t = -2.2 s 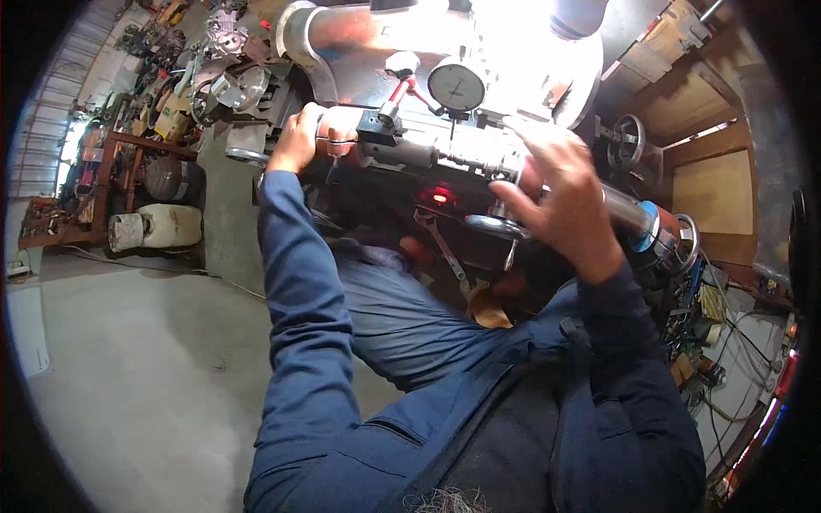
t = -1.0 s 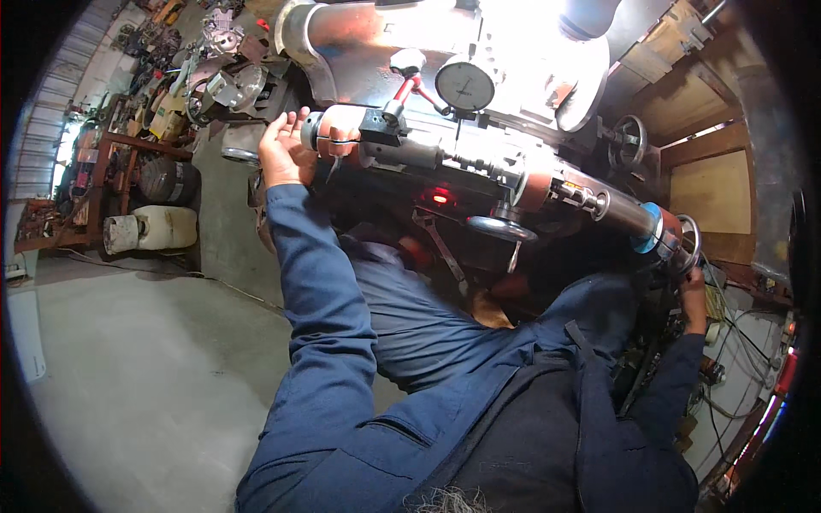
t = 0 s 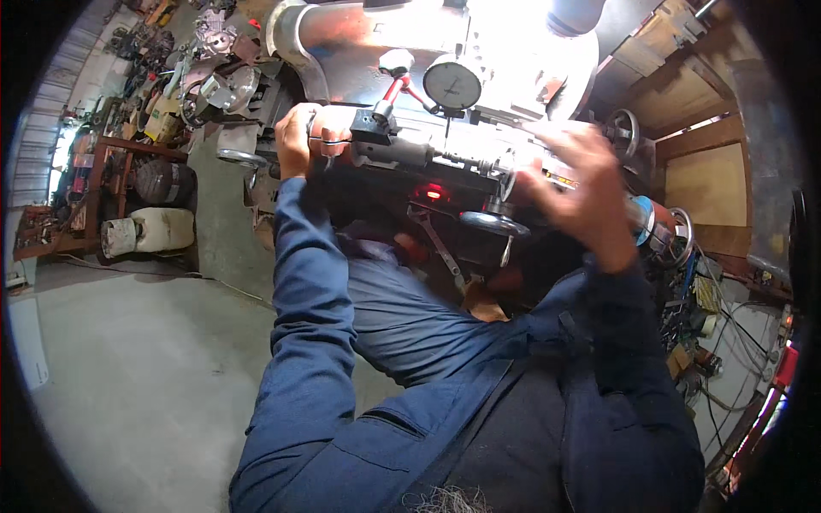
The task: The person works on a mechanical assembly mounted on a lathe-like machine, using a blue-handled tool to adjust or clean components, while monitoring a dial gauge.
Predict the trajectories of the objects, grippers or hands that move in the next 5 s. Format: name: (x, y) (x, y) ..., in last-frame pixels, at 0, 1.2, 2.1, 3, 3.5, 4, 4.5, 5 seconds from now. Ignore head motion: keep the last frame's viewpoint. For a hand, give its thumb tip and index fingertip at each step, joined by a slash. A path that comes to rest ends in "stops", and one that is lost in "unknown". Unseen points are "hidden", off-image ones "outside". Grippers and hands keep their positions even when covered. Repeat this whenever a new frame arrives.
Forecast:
left hand: (317, 112)/(327, 111) (441, 139)/(420, 125) (311, 110)/(310, 97) (282, 114)/(290, 112) (286, 94)/(318, 101) (322, 93)/(341, 114) (329, 105)/(333, 111) (398, 156)/(380, 127)
right hand: (531, 170)/(540, 131) (487, 171)/(491, 150) (702, 222)/(700, 209) (673, 264)/(673, 258) (703, 235)/(693, 233) (682, 236)/(679, 231) (503, 167)/(510, 131) (484, 170)/(487, 148)

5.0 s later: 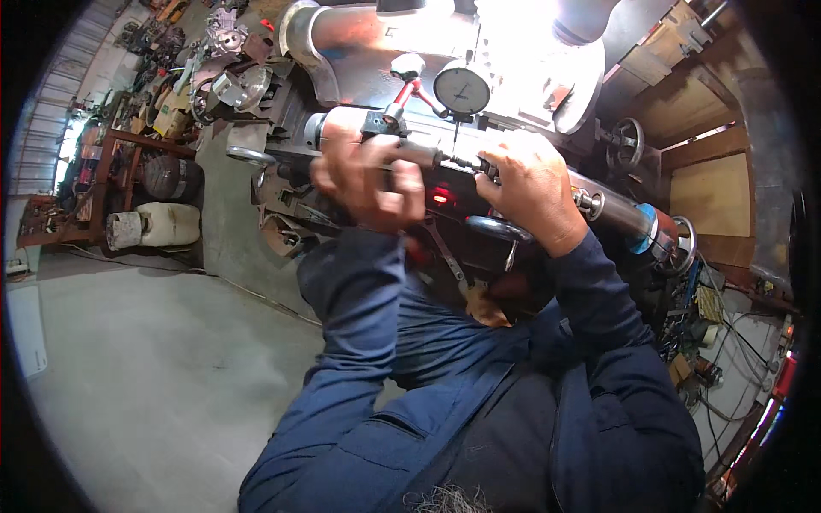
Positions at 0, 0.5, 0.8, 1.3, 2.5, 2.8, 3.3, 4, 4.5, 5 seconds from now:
left hand: (402, 161)/(384, 133) (442, 161)/(429, 134) (442, 158)/(428, 133) (310, 112)/(325, 107) (275, 121)/(281, 124) (280, 125)/(283, 127) (293, 82)/(335, 109) (331, 118)/(332, 115) (442, 166)/(436, 139) (441, 151)/(431, 135)
right hand: (486, 175)/(489, 153) (487, 177)/(491, 155) (487, 176)/(491, 156) (484, 176)/(489, 155) (674, 260)/(673, 251) (685, 271)/(682, 265) (694, 226)/(688, 223) (497, 177)/(503, 142) (488, 177)/(494, 158) (487, 177)/(493, 157)

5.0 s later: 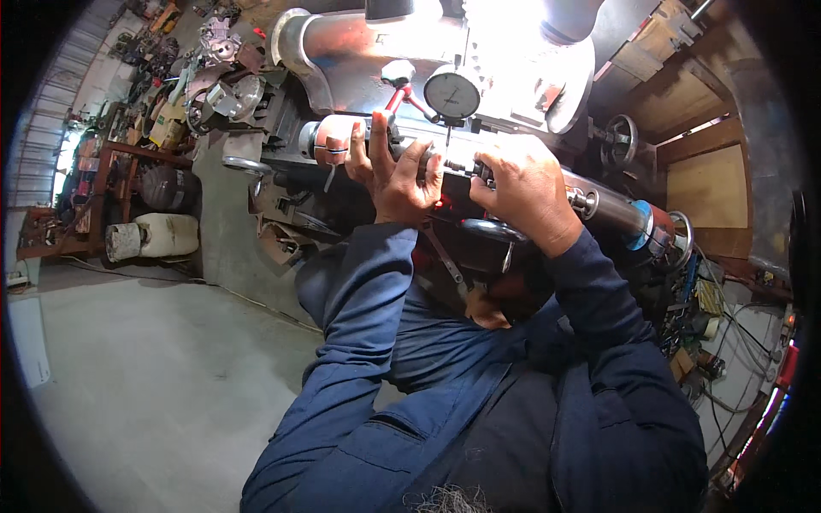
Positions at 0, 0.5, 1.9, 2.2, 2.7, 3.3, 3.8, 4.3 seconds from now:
left hand: (435, 155)/(425, 140) (316, 111)/(330, 122) (279, 119)/(300, 122) (296, 88)/(336, 120) (308, 123)/(325, 123) (439, 167)/(432, 140) (295, 132)/(294, 111) (305, 122)/(320, 94)
right hand: (482, 180)/(488, 160) (523, 183)/(533, 134) (690, 258)/(684, 252) (691, 219)/(684, 215) (502, 181)/(510, 143) (485, 181)/(489, 159) (488, 181)/(484, 138) (711, 202)/(712, 188)

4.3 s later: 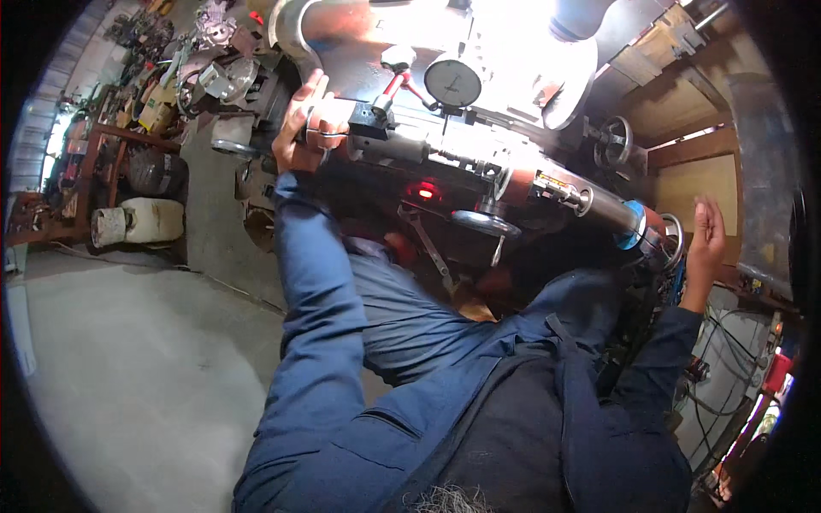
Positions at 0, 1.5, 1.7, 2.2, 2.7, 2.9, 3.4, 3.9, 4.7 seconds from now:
left hand: (298, 107)/(315, 79) (278, 83)/(323, 104) (309, 75)/(338, 119) (330, 113)/(318, 107) (422, 154)/(413, 126) (424, 155)/(412, 131) (300, 110)/(305, 90) (300, 109)/(318, 82) (268, 114)/(276, 116)
right hand: (702, 206)/(704, 193) (690, 232)/(682, 229) (678, 222)/(671, 217) (487, 174)/(494, 139) (476, 170)/(482, 150) (478, 170)/(483, 152) (504, 178)/(511, 117) (702, 231)/(702, 221) (664, 250)/(664, 244)

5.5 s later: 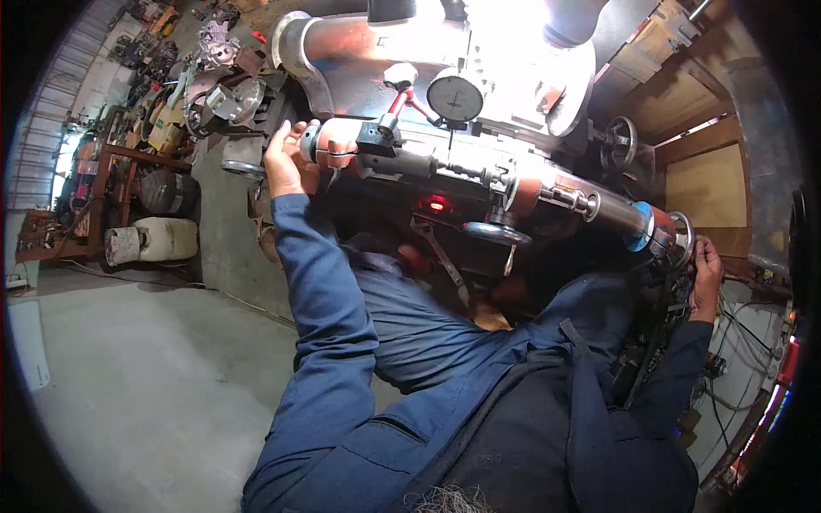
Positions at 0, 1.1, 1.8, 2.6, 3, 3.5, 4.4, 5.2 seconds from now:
left hand: (278, 124)/(302, 124) (321, 130)/(321, 130) (430, 170)/(419, 142) (287, 137)/(301, 118) (320, 117)/(340, 117) (314, 123)/(319, 120) (290, 125)/(298, 126) (281, 112)/(314, 119)
right hand: (698, 242)/(691, 237) (520, 193)/(530, 148) (484, 184)/(489, 162) (483, 186)/(485, 149) (697, 203)/(697, 182) (672, 242)/(668, 242) (698, 245)/(692, 239) (673, 250)/(669, 244)

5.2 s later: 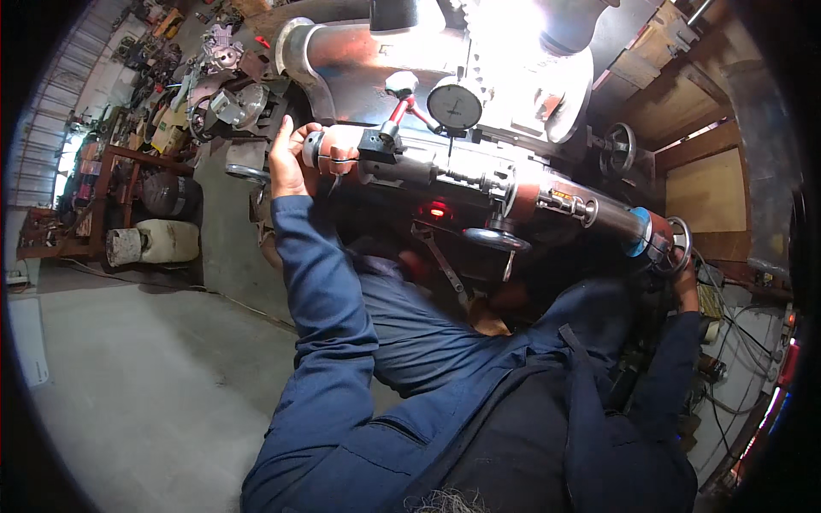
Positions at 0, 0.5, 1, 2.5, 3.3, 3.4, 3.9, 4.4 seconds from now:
left hand: (283, 118)/(315, 126) (316, 105)/(342, 142) (329, 131)/(326, 129) (434, 173)/(428, 156) (311, 131)/(328, 126) (297, 136)/(306, 113) (314, 127)/(324, 129) (288, 135)/(293, 135)
right hand: (670, 255)/(667, 248) (692, 254)/(683, 255) (504, 193)/(510, 156) (482, 191)/(485, 169) (607, 201)/(621, 160) (694, 216)/(701, 192) (698, 239)/(690, 230) (687, 227)/(681, 223)

